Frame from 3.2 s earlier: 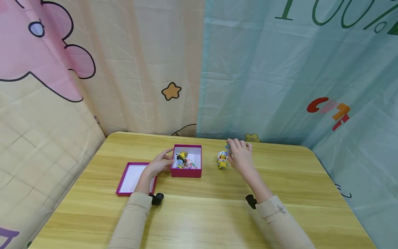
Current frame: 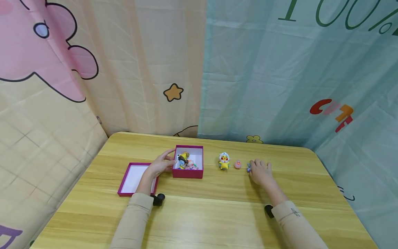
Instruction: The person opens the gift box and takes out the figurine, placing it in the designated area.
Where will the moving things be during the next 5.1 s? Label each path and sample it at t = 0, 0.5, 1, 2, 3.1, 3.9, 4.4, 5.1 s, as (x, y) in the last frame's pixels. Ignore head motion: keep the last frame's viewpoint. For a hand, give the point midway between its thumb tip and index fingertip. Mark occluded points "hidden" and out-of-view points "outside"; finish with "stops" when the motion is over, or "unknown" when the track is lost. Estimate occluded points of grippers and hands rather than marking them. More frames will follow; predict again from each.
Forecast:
right hand: (250, 167) (247, 159) (223, 151) (187, 158) (187, 161) (187, 159) stops

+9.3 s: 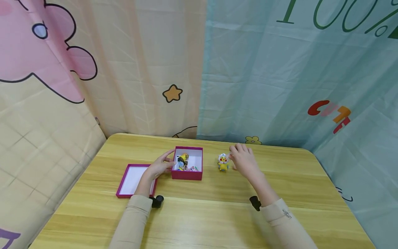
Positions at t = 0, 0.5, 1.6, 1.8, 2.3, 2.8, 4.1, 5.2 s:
round pale pink figurine: (231, 157) (248, 163) (263, 171) stops
right hand: (229, 155) (247, 161) (263, 169) (263, 169) (262, 169) (256, 162) (192, 158) (184, 158)

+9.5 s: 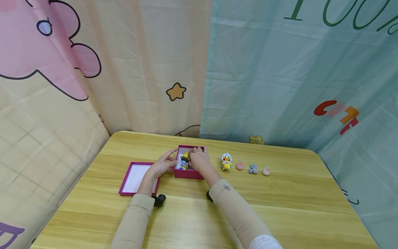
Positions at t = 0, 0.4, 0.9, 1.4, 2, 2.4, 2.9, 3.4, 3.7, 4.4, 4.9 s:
yellow and black Minion figurine: (186, 157) (185, 156) (187, 155) (188, 152) (194, 151) (202, 152) (213, 161) (220, 170) (221, 174) (223, 176) (224, 178)
right hand: (188, 160) (187, 157) (188, 155) (190, 152) (196, 151) (204, 154) (215, 164) (223, 173) (224, 176) (226, 178) (228, 181)

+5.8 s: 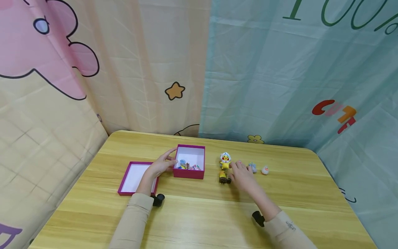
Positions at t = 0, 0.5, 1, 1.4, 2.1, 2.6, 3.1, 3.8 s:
right hand: (228, 172) (209, 162) (188, 161) (181, 162) (180, 163) (181, 160) (183, 159) (186, 154)

